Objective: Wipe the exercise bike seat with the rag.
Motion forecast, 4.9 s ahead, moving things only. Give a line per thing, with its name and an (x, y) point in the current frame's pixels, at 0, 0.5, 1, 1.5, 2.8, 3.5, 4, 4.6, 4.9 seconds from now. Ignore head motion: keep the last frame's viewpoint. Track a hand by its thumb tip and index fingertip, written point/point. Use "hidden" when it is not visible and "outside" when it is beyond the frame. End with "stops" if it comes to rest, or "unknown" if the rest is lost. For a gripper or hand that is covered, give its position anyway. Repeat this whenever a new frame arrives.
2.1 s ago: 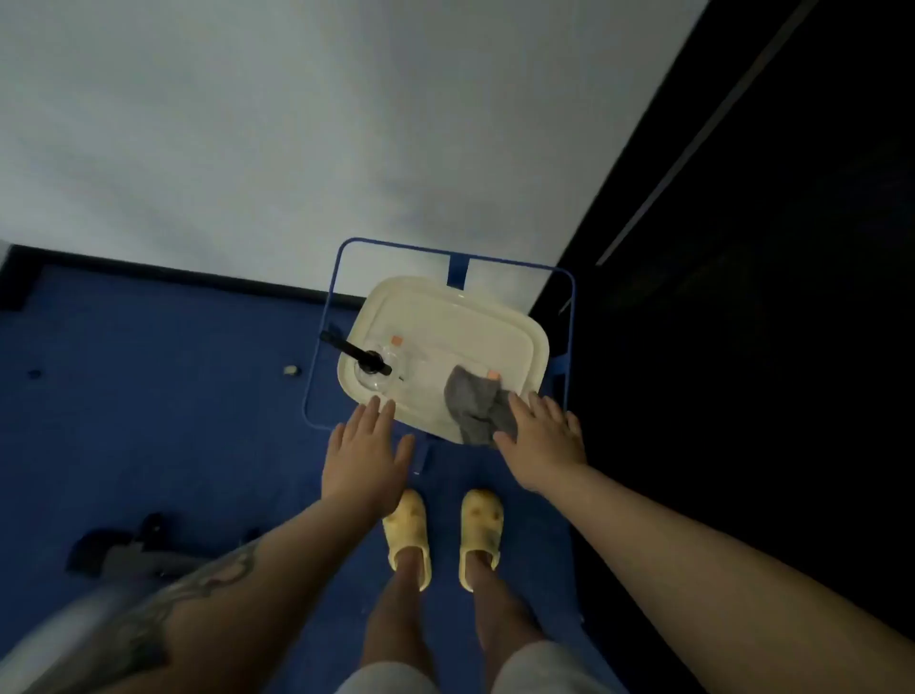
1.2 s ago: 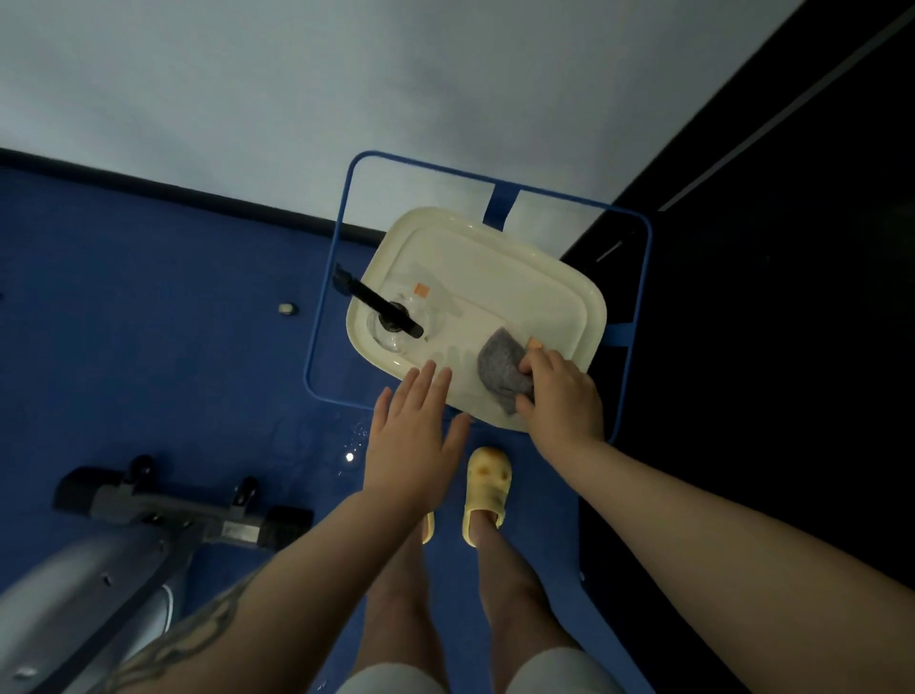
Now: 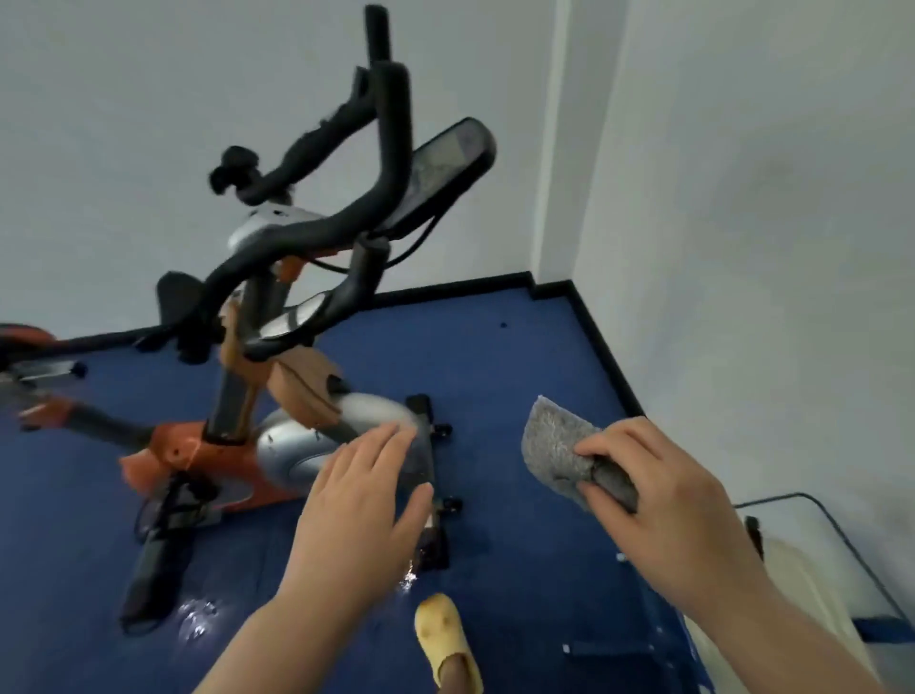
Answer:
gray cloth rag: (563, 452) (121, 517) outside outside outside outside outside outside outside
left hand: (434, 480)/(415, 419) outside outside outside outside outside outside outside outside
right hand: (590, 496)/(580, 461) (162, 556)/(119, 530) outside outside outside (4, 334)/outside outside outside outside

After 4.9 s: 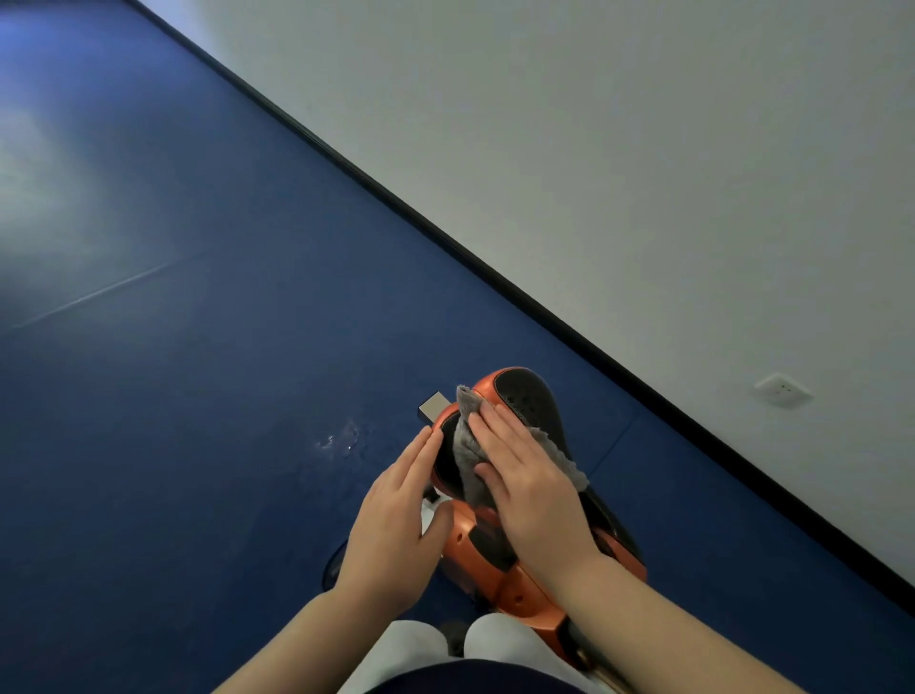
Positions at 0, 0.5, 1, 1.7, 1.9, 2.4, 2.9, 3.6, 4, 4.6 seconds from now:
gray cloth rag: (475, 451) (461, 454) (472, 471) (529, 465) (568, 502) (576, 483) (571, 462) (531, 395) (533, 403) (522, 381)
left hand: (455, 495)/(440, 424) (443, 485)/(439, 422) (455, 481)/(452, 416) (509, 445)/(507, 404) (507, 451)/(506, 403) (508, 447)/(503, 398) (504, 416)/(503, 374) (491, 416)/(495, 377) (493, 415)/(493, 379) (496, 421)/(482, 384)
right hand: (483, 466)/(478, 415) (463, 482)/(458, 428) (475, 506)/(474, 441) (532, 498)/(541, 447) (577, 540)/(585, 485) (576, 497)/(597, 450) (575, 457)/(593, 411) (529, 405)/(538, 359) (540, 412)/(529, 366) (522, 374)/(507, 348)

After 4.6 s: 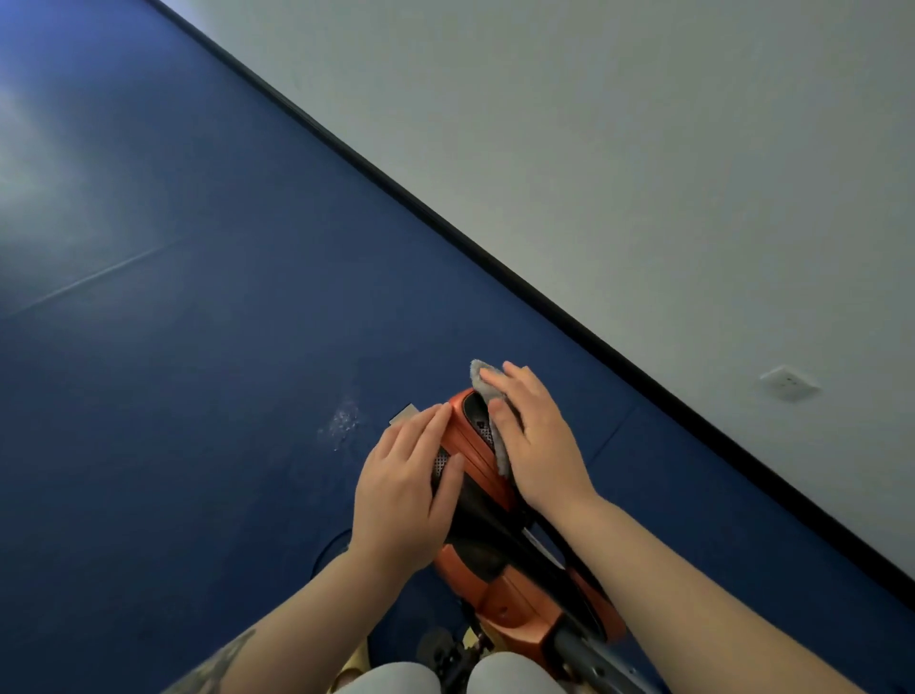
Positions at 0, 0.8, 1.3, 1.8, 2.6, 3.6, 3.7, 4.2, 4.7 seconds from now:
gray cloth rag: (492, 403) (465, 386) (469, 398) (473, 411) (517, 439) (539, 506) (613, 568) (608, 565) (613, 579)
left hand: (460, 452)/(447, 406) (442, 469)/(426, 415) (441, 466)/(428, 424) (449, 439)/(451, 422) (475, 444)/(503, 416) (480, 448)/(516, 418) stops
right hand: (492, 395)/(476, 365) (456, 392)/(448, 379) (434, 394)/(443, 416) (449, 381)/(444, 403) (533, 388)/(512, 392) (568, 478)/(563, 477) (555, 451)/(544, 463) (556, 445)/(548, 452) (546, 458)/(547, 457)

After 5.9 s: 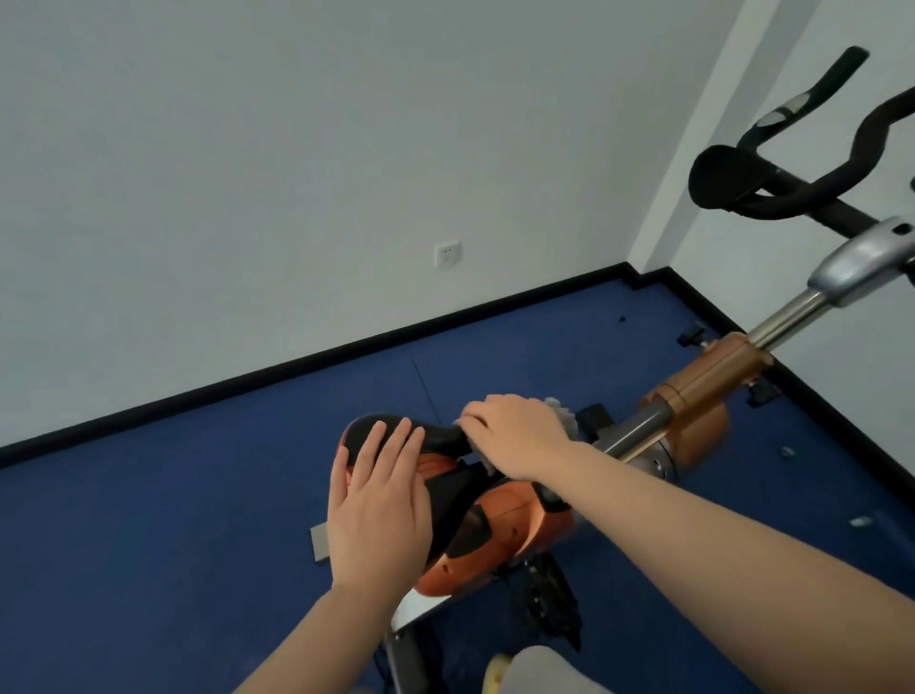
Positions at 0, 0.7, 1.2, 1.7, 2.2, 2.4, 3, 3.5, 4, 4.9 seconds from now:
gray cloth rag: (559, 416) (540, 421) (514, 449) (468, 480) (445, 510) (454, 493) (414, 507) (417, 491) (431, 519) (434, 558)
left hand: (415, 474)/(417, 435) (415, 429)/(439, 417) (411, 432)/(436, 419) (412, 432)/(438, 419) (410, 430)/(434, 416) (410, 431)/(434, 417) (418, 436)/(442, 422) (432, 449)/(472, 461) (427, 442)/(456, 462) (432, 443)/(461, 460)
right hand: (461, 410)/(461, 425) (541, 407)/(571, 408) (534, 427)/(527, 452) (475, 462)/(489, 484) (460, 498)/(473, 516) (472, 477)/(487, 499) (398, 497)/(464, 500) (404, 485)/(460, 490) (456, 496)/(475, 520) (453, 576)/(463, 578)

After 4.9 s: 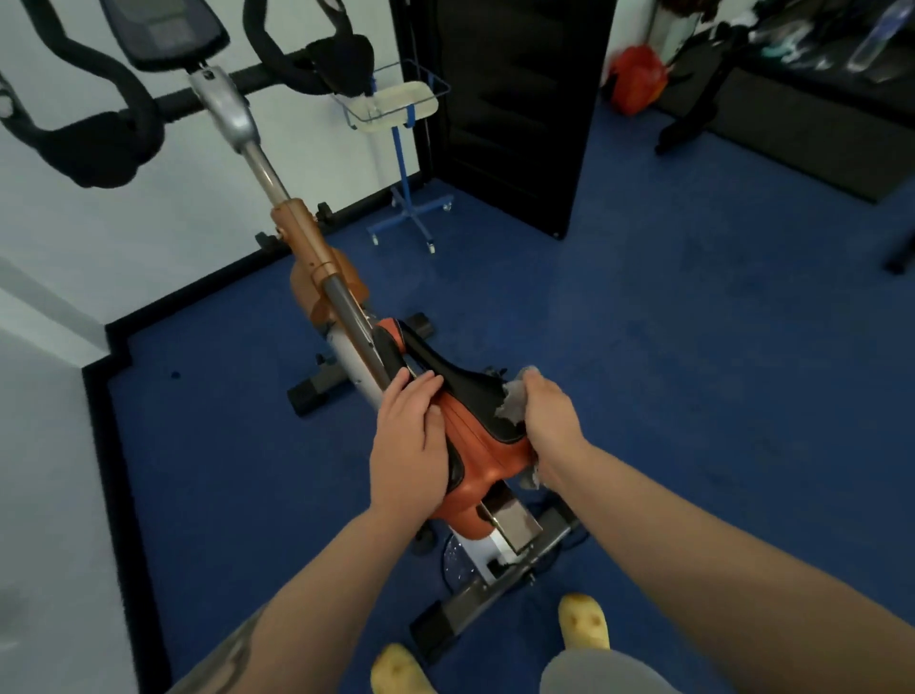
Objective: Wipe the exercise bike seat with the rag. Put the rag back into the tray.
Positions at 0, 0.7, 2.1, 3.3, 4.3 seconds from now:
gray cloth rag: (515, 403) (498, 458) (514, 424) (610, 475) outside
left hand: (431, 401)/(441, 373) (436, 429)/(460, 384) (432, 420)/(423, 376) (481, 456)/(432, 407) (838, 305)/(784, 263)
right hand: (529, 369)/(519, 382) (502, 446)/(560, 453) (539, 387)/(541, 371) (593, 486)/(573, 415) outside/(891, 229)

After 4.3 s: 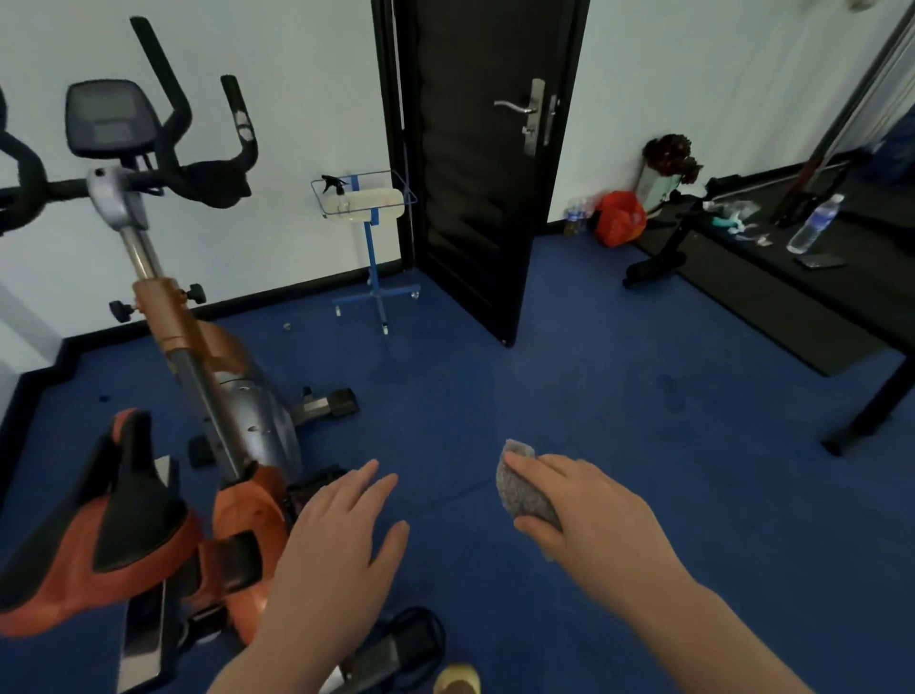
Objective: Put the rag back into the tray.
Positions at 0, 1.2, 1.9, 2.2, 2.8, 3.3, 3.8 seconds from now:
gray cloth rag: (522, 486) (533, 223) (479, 173) (454, 158) (440, 130) (407, 122) (380, 153)
left hand: (408, 510)/(399, 452) (480, 236)/(467, 223) (451, 179)/(438, 171) (422, 167)/(413, 161) (416, 135)/(408, 131) (382, 130)/(375, 128) (361, 160)/(357, 163)
right hand: (507, 509)/(496, 443) (528, 231)/(516, 206) (476, 179)/(465, 162) (450, 163)/(441, 147) (437, 133)/(428, 120) (404, 125)/(397, 115) (378, 154)/(375, 150)

